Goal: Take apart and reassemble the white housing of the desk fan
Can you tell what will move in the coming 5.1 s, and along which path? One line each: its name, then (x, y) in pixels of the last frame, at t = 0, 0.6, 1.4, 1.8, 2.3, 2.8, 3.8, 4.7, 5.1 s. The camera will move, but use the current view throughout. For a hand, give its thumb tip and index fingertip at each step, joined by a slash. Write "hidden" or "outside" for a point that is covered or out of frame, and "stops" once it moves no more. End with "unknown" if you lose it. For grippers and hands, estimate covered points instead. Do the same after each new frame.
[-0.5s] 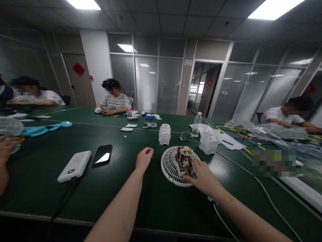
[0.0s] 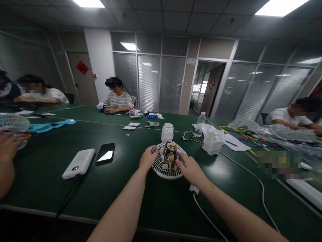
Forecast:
white vented motor housing: (168, 130) (167, 130) (169, 131) (170, 131) (169, 131) (167, 131) hidden (173, 144) (171, 145)
left hand: (158, 149)/(156, 146) (158, 149)/(156, 146) (158, 148)/(156, 146) (158, 148)/(158, 145) (158, 148)/(158, 145) (158, 148)/(158, 145) (158, 148)/(158, 145) (166, 148)/(165, 138) (167, 150)/(165, 139)
right hand: (177, 159)/(177, 153) (169, 134)/(172, 124) (173, 135)/(172, 126) (172, 134)/(171, 127) (172, 133)/(172, 125) (168, 137)/(170, 127) unknown

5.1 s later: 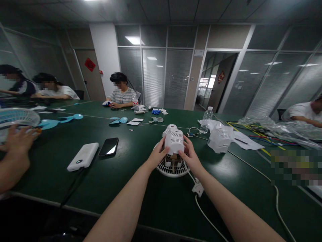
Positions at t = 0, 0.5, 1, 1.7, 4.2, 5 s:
left hand: (169, 147)/(167, 135) (173, 154)/(166, 135) stops
right hand: (179, 150)/(184, 136) (186, 168)/(190, 167) (180, 182)/(179, 184) (186, 152)/(186, 154) (182, 161)/(184, 139) (181, 162)/(184, 140)

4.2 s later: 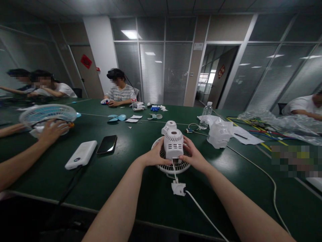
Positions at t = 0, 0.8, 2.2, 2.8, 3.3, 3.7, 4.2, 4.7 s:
right hand: (180, 157)/(182, 135) (179, 158)/(182, 135) (181, 158)/(182, 137) (181, 158)/(182, 137) (180, 156)/(182, 136) (180, 156)/(182, 135) (187, 149)/(187, 135) (180, 153)/(186, 137)

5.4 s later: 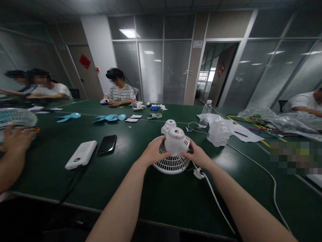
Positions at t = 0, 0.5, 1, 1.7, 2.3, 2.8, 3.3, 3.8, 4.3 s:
white desk fan grille with motor: (171, 159) (170, 162) (172, 158) (173, 158) (174, 161) (174, 159) (173, 157) (219, 170) (243, 168)
white vented motor housing: (177, 141) (175, 142) (177, 141) (172, 142) (170, 145) (174, 145) (179, 142) (230, 158) (259, 158)
left hand: (170, 153)/(167, 135) (169, 153)/(166, 139) (168, 151)/(165, 140) (161, 145)/(164, 141) (158, 144)/(160, 139) (164, 149)/(166, 139) (160, 142)/(161, 141) (157, 148)/(158, 148) (156, 148)/(157, 147)
right hand: (182, 154)/(184, 136) (182, 154)/(182, 140) (183, 155)/(184, 143) (188, 152)/(182, 143) (187, 149)/(185, 151) (192, 144)/(187, 140) (181, 156)/(190, 134) (230, 173)/(248, 153) (256, 163)/(279, 152)

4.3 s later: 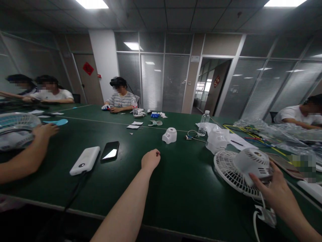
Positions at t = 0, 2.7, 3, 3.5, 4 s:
white desk fan grille with motor: (240, 175) hidden (179, 161) (173, 160) (172, 158)
white vented motor housing: (253, 165) (218, 133) stops
left hand: (159, 155)/(160, 154) (159, 154)/(160, 153) (159, 149)/(159, 150) (160, 147)/(158, 145) (159, 146)/(159, 144)

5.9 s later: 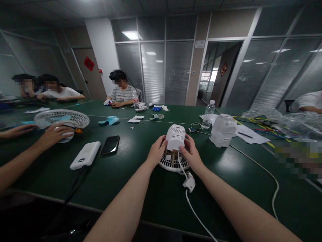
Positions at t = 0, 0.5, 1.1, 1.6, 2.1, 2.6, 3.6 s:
left hand: (167, 140)/(168, 136) (167, 141)/(168, 139) (168, 144)/(168, 135) (174, 151)/(169, 133) (173, 155)/(169, 133) (171, 153)/(169, 133) (173, 157)/(169, 135)
right hand: (181, 146)/(186, 134) (181, 148)/(186, 134) (179, 151)/(187, 134) (178, 153)/(184, 134) (179, 153)/(183, 134) (179, 153)/(182, 134) (180, 157)/(182, 136)

